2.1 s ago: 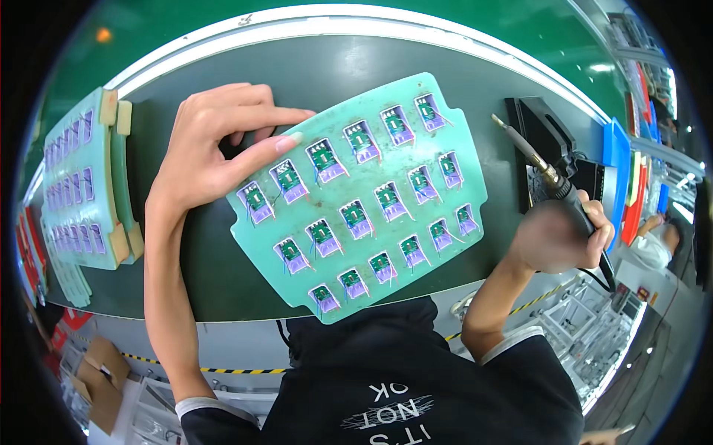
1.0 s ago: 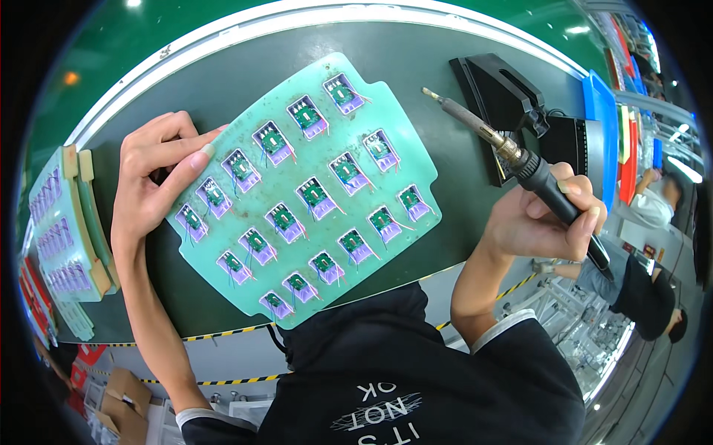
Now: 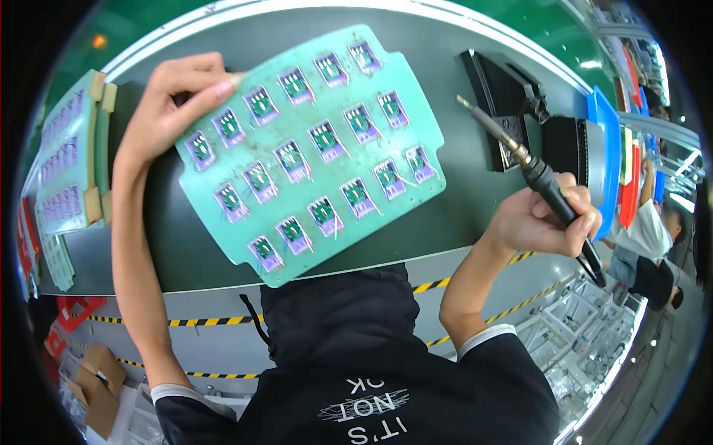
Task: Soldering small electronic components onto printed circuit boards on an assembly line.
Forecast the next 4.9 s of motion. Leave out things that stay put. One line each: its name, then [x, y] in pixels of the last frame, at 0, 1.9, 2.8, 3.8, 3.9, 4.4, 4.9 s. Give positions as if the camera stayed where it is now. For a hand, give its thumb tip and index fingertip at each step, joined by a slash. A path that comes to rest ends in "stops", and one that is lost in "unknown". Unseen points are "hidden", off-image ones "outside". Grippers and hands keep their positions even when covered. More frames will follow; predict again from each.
soldering iron: [538, 175] [542, 209] [546, 200] [544, 207] [545, 203] [541, 210] [537, 214]
green slotted cover plate: [310, 154] [303, 175] [306, 173] [297, 173] [298, 174] [305, 175] [316, 168]
left hand: [230, 88]/[230, 87] [266, 86]/[290, 65] [273, 73]/[279, 68] [262, 87]/[282, 64] [266, 82]/[285, 59] [285, 86]/[297, 65] [272, 77]/[284, 69]
right hand: [590, 222]/[569, 201] [581, 245]/[556, 235] [583, 234]/[558, 224] [583, 241]/[559, 229] [583, 242]/[560, 230] [581, 245]/[558, 231] [575, 247]/[554, 235]

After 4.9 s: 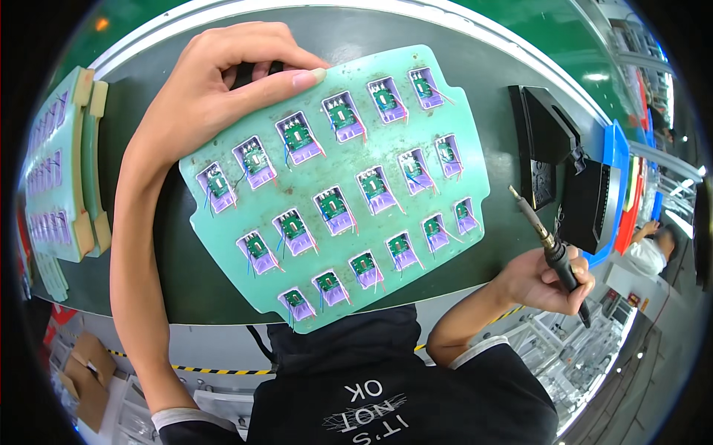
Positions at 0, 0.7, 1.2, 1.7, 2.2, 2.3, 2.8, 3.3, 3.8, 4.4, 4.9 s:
soldering iron: [556, 255] [553, 259] [548, 259] [562, 267] [559, 232] [553, 232] [523, 229] [514, 223] [511, 221] [552, 238] [601, 215]
green slotted cover plate: [343, 195] [349, 190] [344, 191] [342, 186] [359, 181] [352, 180] [339, 189] stops
left hand: [301, 82]/[314, 72] [300, 83]/[313, 73] [119, 125]/[159, 117] [178, 247]/[165, 191] [393, 198]/[441, 151] [384, 211]/[438, 170] [364, 223]/[428, 184] [364, 227]/[424, 184] unknown
right hand: [587, 292]/[570, 277] [587, 295]/[571, 278] [583, 295]/[570, 278] [601, 310]/[589, 282] [604, 283]/[594, 252] [597, 282]/[586, 252] [573, 284]/[555, 247] [569, 283]/[547, 240] [566, 279]/[543, 236] [595, 290]/[585, 255] [627, 265]/[608, 248]

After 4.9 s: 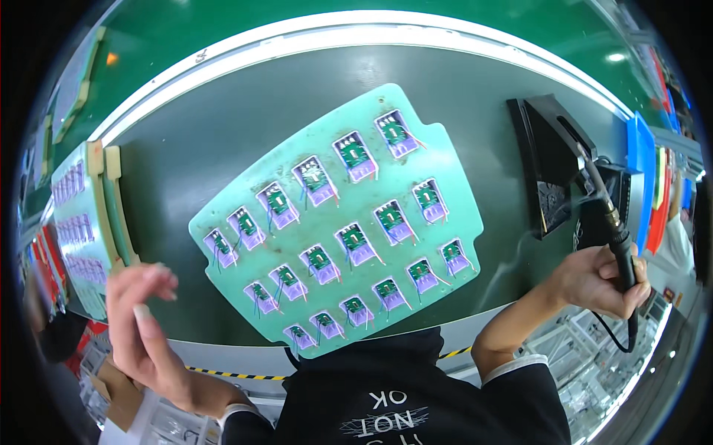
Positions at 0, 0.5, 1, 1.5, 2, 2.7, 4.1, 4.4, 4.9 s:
soldering iron: [618, 238] [614, 226] [610, 218] [611, 218] [591, 214] [596, 264] [598, 273] [590, 253] [585, 239]
green slotted cover plate: [338, 231] [338, 231] [345, 244] [348, 247] [343, 237] [324, 191] outside hidden [50, 293]
cream tray of circuit modules: hidden hidden hidden hidden hidden [342, 216] outside outside outside
left hand: [148, 312]/[160, 268] [192, 313]/[194, 274] [225, 306]/[211, 258] [235, 310]/[229, 275] [246, 290]/[266, 286] [228, 250]/[242, 219] outside outside [70, 361]/[67, 339]
right hand: [644, 294]/[625, 275] [643, 279]/[628, 249] [644, 275]/[626, 247] [644, 270]/[626, 241] [626, 258]/[610, 245] [611, 280]/[602, 273] [612, 279]/[602, 272] [611, 269]/[597, 261] [614, 270]/[605, 251]

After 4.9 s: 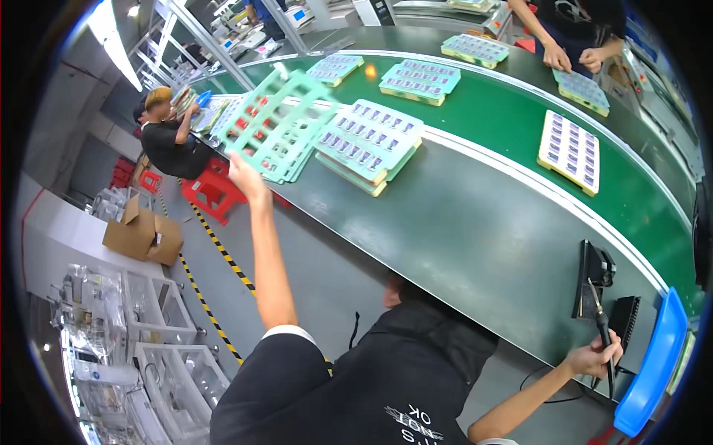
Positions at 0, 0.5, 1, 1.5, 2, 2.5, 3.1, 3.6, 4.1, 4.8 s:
green slotted cover plate: [278, 122] [286, 147] stops
green-covered tray of circuit modules: [369, 138] [369, 138] [369, 138] [366, 141] [350, 164] [432, 228] [479, 256] [477, 264] [475, 264] [478, 273]
left hand: [236, 151]/[252, 147] [258, 168]/[264, 178] [328, 147]/[332, 161] [332, 155]/[327, 162] [306, 176]/[313, 164] [400, 187]/[409, 175] [505, 202]/[501, 204] [492, 207]/[488, 207] [479, 194]/[475, 180] [473, 189]/[481, 192]
right hand: [617, 344]/[613, 333] [614, 340]/[608, 331] [610, 337]/[604, 330] [606, 340]/[600, 335] [605, 336]/[599, 329] [606, 346]/[600, 338] [612, 350]/[607, 341] [619, 358]/[612, 346] [621, 355]/[616, 341] [621, 349]/[615, 336]

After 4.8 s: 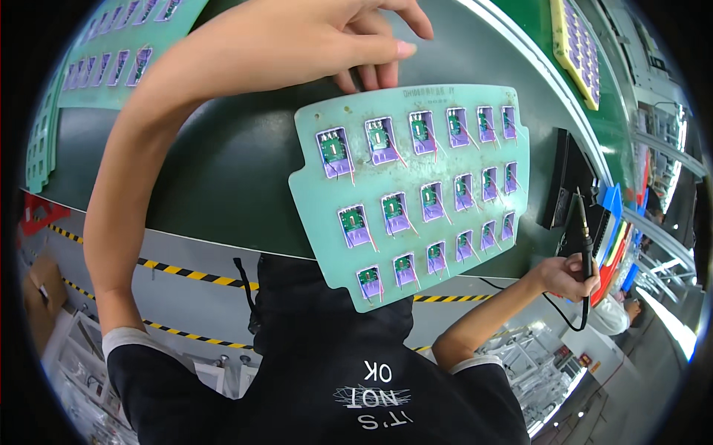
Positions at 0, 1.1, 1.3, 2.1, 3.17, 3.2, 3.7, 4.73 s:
green-covered tray of circuit modules: [423, 195] [399, 194] [390, 190] [399, 182] [385, 170] [385, 168] [384, 163] [437, 146]
left hand: [420, 36]/[425, 39] [421, 76]/[419, 72] [412, 73]/[413, 74] [406, 74]/[411, 72] [403, 62]/[400, 63] [403, 63]/[400, 64] [428, 70]/[419, 63] [432, 80]/[421, 59]
right hand: [598, 283]/[590, 261] [596, 285]/[590, 266] [594, 285]/[589, 267] [589, 291]/[584, 275] [590, 286]/[582, 270] [590, 285]/[582, 270] [590, 279]/[583, 265] [599, 277]/[591, 257]

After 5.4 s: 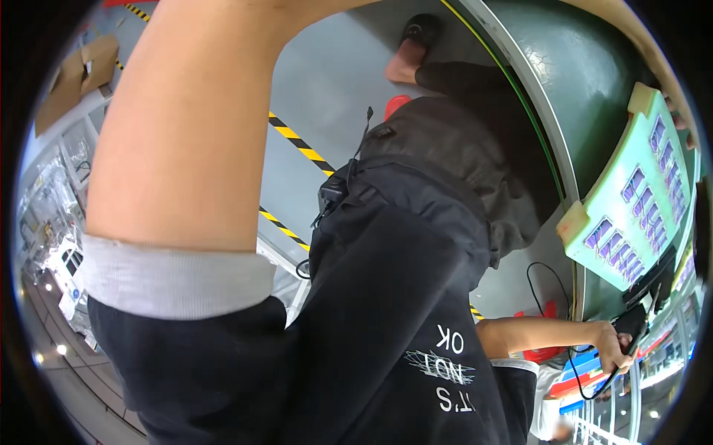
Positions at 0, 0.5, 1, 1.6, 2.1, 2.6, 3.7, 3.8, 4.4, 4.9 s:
soldering iron: [635, 339] [635, 339] [633, 338] [632, 340] [630, 339] [628, 328] [626, 334] [626, 335] [619, 331] [611, 332]
green-covered tray of circuit modules: [616, 185] [632, 199] [632, 199] [632, 199] [632, 199] [632, 199] [631, 205] [629, 204] [631, 205] [643, 215]
right hand: [633, 362]/[633, 347] [629, 364]/[629, 351] [627, 364]/[628, 351] [625, 367]/[626, 355] [626, 363]/[624, 353] [617, 361]/[622, 350] [615, 370]/[618, 354] [614, 370]/[618, 355] [605, 369]/[611, 353] [594, 366]/[602, 355]

